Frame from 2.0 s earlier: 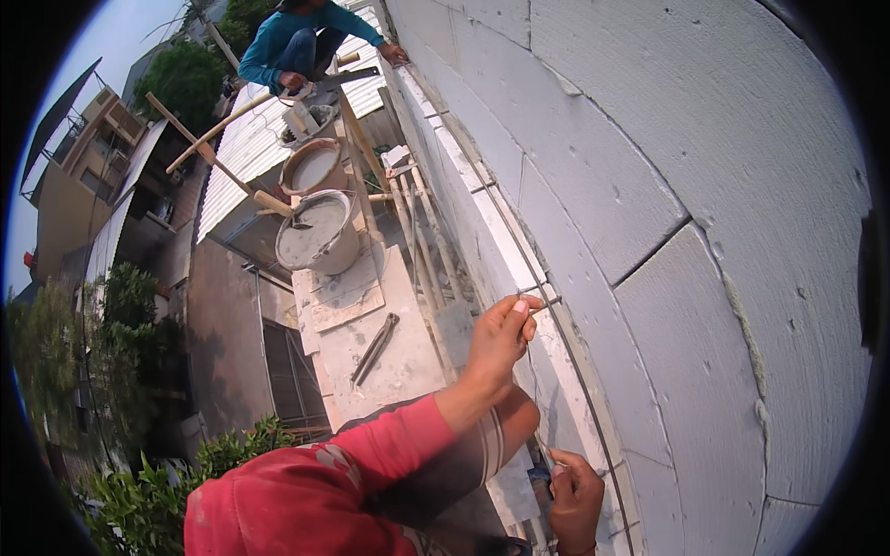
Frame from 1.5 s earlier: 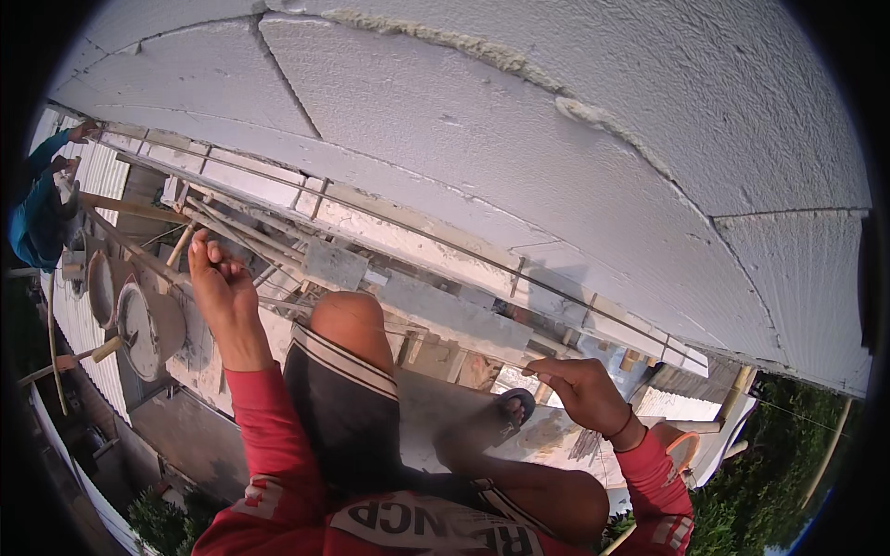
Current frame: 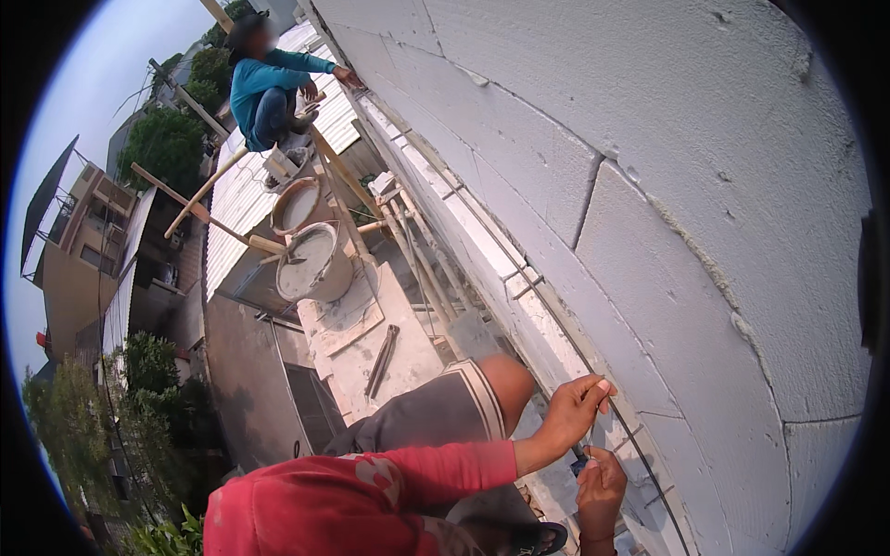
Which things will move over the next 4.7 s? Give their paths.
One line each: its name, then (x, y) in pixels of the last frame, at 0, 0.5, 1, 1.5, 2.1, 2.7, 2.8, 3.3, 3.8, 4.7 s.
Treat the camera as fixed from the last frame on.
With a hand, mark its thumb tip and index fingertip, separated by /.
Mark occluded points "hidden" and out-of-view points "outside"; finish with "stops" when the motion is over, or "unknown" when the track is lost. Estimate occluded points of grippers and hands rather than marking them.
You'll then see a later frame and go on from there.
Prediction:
thin metal tie wire: (590, 428) (591, 418) (593, 422) (593, 431) (587, 440) (572, 446) (570, 449) (584, 453) (605, 447) (616, 445)
left hand: (605, 381)/(610, 393) (588, 369)/(596, 378) (587, 369)/(595, 383) (590, 352)/(595, 367) (595, 400)/(590, 417) (582, 416)/(580, 427) (577, 418)/(578, 427) (589, 435)/(590, 438) (607, 434)/(603, 434) (617, 433)/(608, 456)
right hand: (592, 460)/(587, 450) (597, 462)/(582, 459) (598, 468)/(584, 465) (595, 499)/(592, 489) (586, 467)/(579, 457) (571, 466)/(574, 447) (569, 465)/(572, 446) (582, 470)/(592, 452) (609, 465)/(613, 455) (617, 462)/(621, 447)

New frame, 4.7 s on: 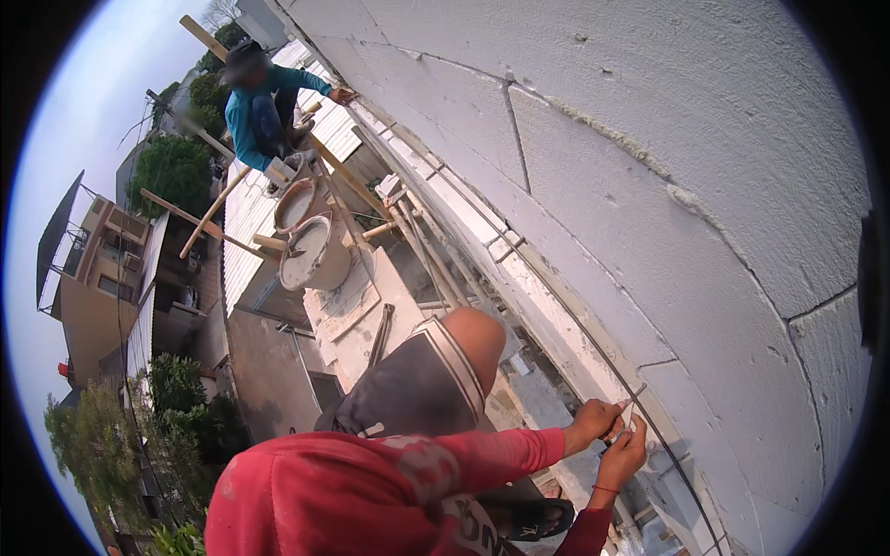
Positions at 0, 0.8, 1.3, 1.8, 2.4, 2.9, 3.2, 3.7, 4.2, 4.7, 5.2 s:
thin metal tie wire: (624, 413) (618, 406) (619, 410) (618, 409) (618, 407) (616, 412) (614, 412) (616, 415) (616, 417) (608, 420) (609, 411)
left hand: (625, 400)/(618, 425) (614, 406)/(607, 424) (612, 406)/(608, 423) (615, 403)/(608, 422) (613, 405)/(605, 423) (612, 403)/(604, 422) (611, 405)/(605, 423) (613, 407)/(607, 426) (614, 409)/(611, 425) (603, 406)/(604, 411) (604, 399)/(601, 406)
right hand: (627, 431)/(630, 415) (619, 425)/(624, 410) (624, 424)/(626, 411) (624, 426)/(626, 412) (622, 423)/(623, 410) (625, 421)/(626, 423) (622, 416)/(618, 419) (622, 422)/(619, 423) (624, 423)/(622, 425) (622, 423)/(618, 423) (611, 423)/(614, 420)

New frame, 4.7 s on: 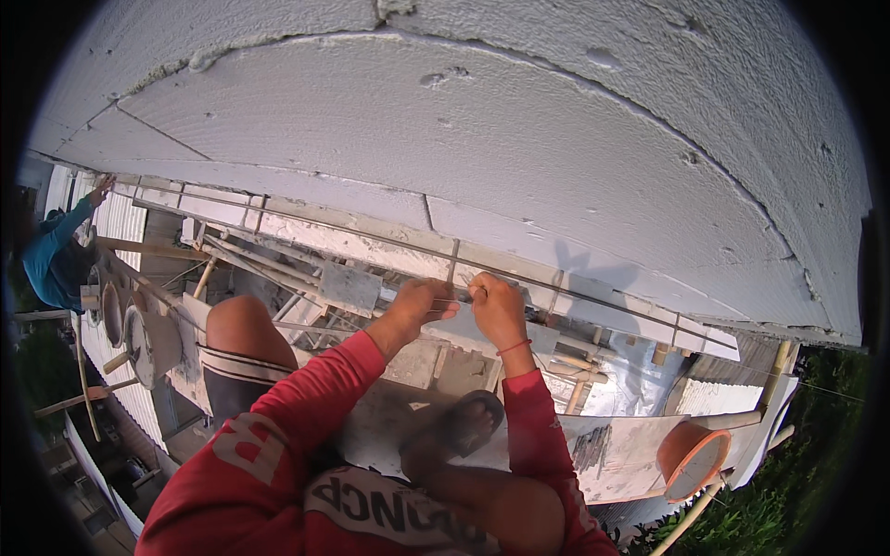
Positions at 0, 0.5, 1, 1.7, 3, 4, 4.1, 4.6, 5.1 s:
thin metal tie wire: (460, 295) (453, 286) (446, 278) (445, 279) (442, 275) stops
left hand: (444, 286)/(452, 289) (438, 279)/(444, 287) (434, 275)/(439, 289) stops
right hand: (476, 288)/(474, 290) (465, 295)/(465, 290) (461, 284)/(459, 277) (443, 276)/(454, 279) (449, 279)/(455, 273) (439, 277)/(451, 272) (437, 282)/(448, 279) stops

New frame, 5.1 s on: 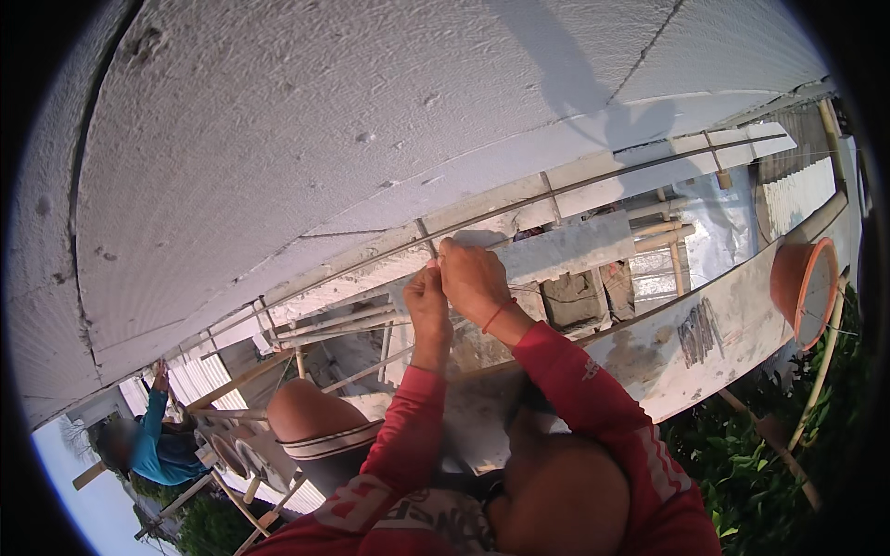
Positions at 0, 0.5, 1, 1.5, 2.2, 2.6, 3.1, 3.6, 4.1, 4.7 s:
thin metal tie wire: (437, 257) (440, 261) (436, 255) (428, 248) stops
left hand: (430, 263)/(449, 264) (433, 260)/(444, 271) (416, 250)/(403, 251) (414, 249)/(407, 242) (412, 252)/(408, 242) (409, 250)/(403, 241) stops

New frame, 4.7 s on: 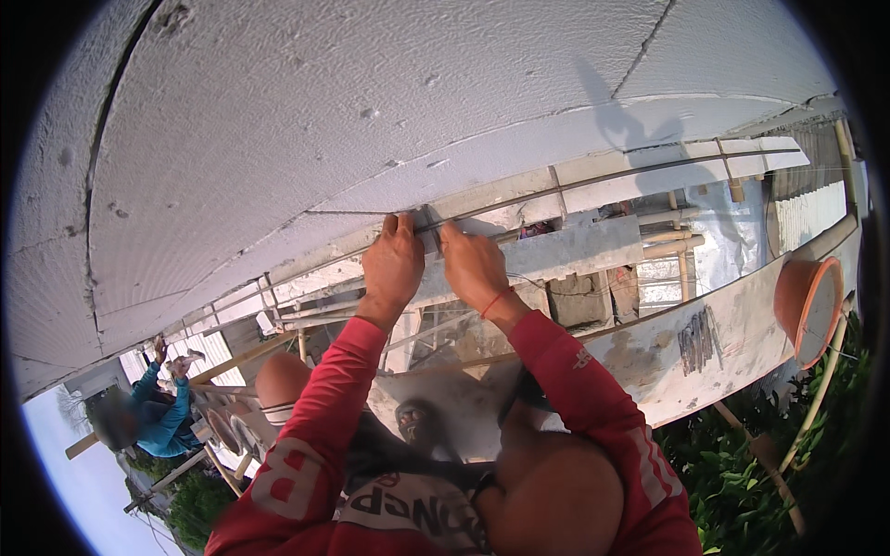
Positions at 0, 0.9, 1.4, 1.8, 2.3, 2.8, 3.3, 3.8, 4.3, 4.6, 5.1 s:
left hand: (414, 238)/(407, 226) (414, 237)/(406, 231) (427, 222)/(417, 225) (420, 220)/(413, 226) (415, 221)/(411, 227) (416, 221)/(411, 230) (423, 216)/(417, 221) (423, 220)/(421, 217) (444, 230)/(438, 213) (454, 231)/(448, 212) (451, 224)/(449, 217)
right hand: (445, 243)/(448, 239) (450, 252)/(448, 248) (458, 245)/(458, 240) (453, 245)/(451, 233) (457, 254)/(448, 238) (454, 259)/(442, 239) (459, 245)/(457, 241) (455, 235)/(454, 229) (471, 231)/(478, 232) (463, 223)/(471, 225) (444, 211)/(443, 223)

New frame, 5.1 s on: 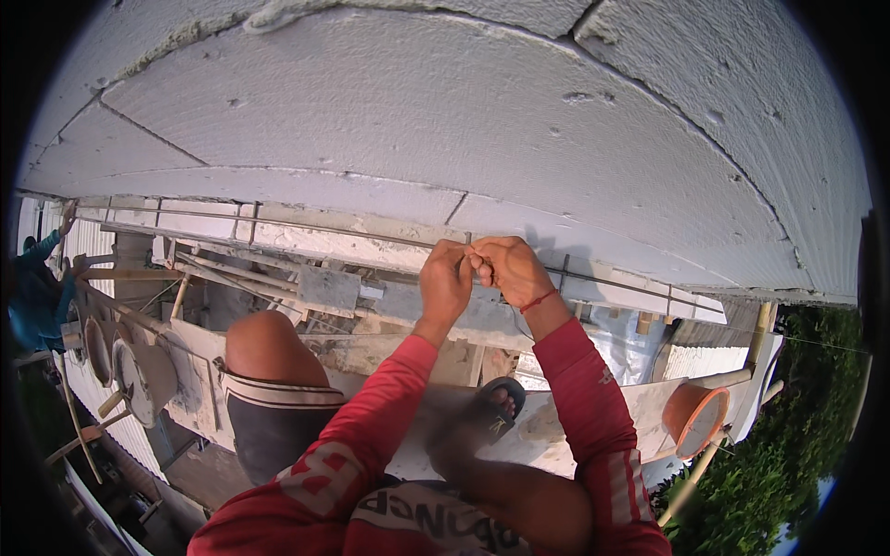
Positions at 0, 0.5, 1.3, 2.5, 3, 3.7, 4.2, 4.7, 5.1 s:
thin metal tie wire: (473, 252) (476, 250) (502, 272) hidden hidden (452, 263) stops
long-handled steel pincers: hidden hidden hidden hidden (228, 399) (238, 386) (158, 376) (487, 309) (550, 287)
left hand: (468, 257)/(469, 251) (461, 247)/(459, 250) (467, 266)/(467, 253) (437, 232)/(449, 236) (191, 342)/(195, 343) (241, 383)/(235, 386) (144, 375)/(149, 358) (475, 283)/(507, 288) (485, 299)/(488, 293)
right hand: (478, 245)/(468, 254) (469, 253)/(471, 248) (453, 285)/(448, 265) (440, 258)/(443, 258) (507, 259)/(507, 261) (525, 281)/(528, 269) (454, 331)/(455, 298) (481, 366)/(487, 338) (573, 318)/(558, 295)

